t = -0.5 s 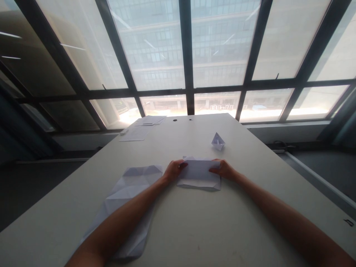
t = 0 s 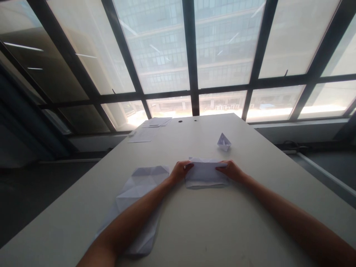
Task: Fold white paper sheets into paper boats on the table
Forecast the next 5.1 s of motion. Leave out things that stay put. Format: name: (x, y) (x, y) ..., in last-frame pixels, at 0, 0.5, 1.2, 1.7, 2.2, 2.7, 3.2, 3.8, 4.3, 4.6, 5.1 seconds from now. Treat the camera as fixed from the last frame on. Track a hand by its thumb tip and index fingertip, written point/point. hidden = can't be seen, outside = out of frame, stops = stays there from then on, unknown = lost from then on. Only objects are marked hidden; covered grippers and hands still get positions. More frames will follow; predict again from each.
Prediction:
white paper sheet folded in half: (206, 173) (205, 172) (205, 167) (206, 172) (204, 175) (205, 174) (205, 175) (205, 179) stops
left hand: (194, 164)/(193, 168) (194, 165)/(193, 168) (193, 161)/(189, 153) (198, 172)/(201, 166) (203, 180)/(204, 165) (203, 180)/(205, 166) (202, 179)/(205, 166) (204, 180)/(208, 173) (205, 183)/(210, 168) unknown

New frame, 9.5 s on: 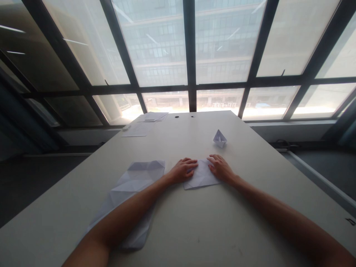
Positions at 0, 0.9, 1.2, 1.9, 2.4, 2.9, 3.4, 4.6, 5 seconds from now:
white paper sheet folded in half: (201, 174) (200, 176) (201, 180) (201, 180) (201, 169) (201, 167) (199, 165) (200, 171) (201, 169)
right hand: (210, 165)/(206, 159) (202, 173)/(202, 161) (202, 175)/(198, 164) (204, 174)/(201, 167) (206, 169)/(203, 164) (203, 173)/(201, 161) (204, 173)/(202, 159) (203, 174)/(202, 161) (205, 170)/(203, 167)

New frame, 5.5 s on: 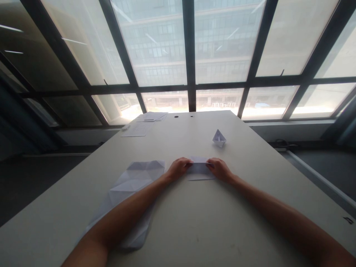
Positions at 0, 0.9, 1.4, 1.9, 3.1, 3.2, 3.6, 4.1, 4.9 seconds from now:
left hand: (192, 164)/(194, 165) (189, 159)/(190, 155) (195, 173)/(201, 164) (197, 177)/(201, 161) unknown
right hand: (207, 164)/(206, 166) (208, 162)/(206, 153) (210, 165)/(205, 156) (198, 175)/(198, 161) (208, 165)/(210, 157) (209, 164)/(211, 156) (202, 172)/(198, 161) (202, 171)/(198, 161) (200, 183)/(193, 168)

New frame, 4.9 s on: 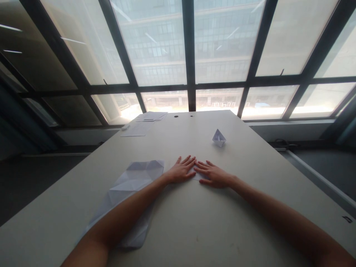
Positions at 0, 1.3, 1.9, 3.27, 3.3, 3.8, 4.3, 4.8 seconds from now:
white paper sheet folded in half: (195, 168) (197, 168) (200, 170) (202, 170) (201, 170) (199, 172) (203, 172) (201, 173)
left hand: (196, 174)/(198, 160) (194, 170)/(196, 159) (190, 161)/(193, 154) (190, 169)/(199, 166) (190, 169)/(199, 166) (198, 176)/(202, 166) (198, 179)/(204, 168) (198, 181)/(206, 168)
right hand: (200, 182)/(193, 168) (200, 179)/(197, 168) (206, 163)/(208, 170) (215, 162)/(211, 155) (214, 163)/(209, 156) (201, 177)/(198, 162) (209, 164)/(207, 157) (202, 174)/(199, 161)

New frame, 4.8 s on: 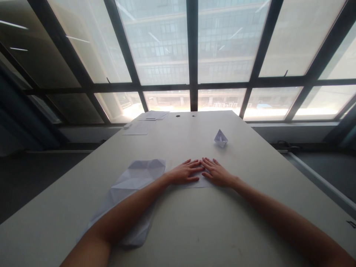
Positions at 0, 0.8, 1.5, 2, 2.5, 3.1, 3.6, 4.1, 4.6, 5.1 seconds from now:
right hand: (202, 174)/(200, 161) (205, 176)/(201, 162) (202, 174)/(200, 161) (208, 165)/(207, 158) (208, 165)/(208, 157) (212, 163)/(210, 154) (213, 162)/(210, 151) (210, 164)/(206, 151) (204, 172)/(198, 164) (203, 176)/(200, 161)

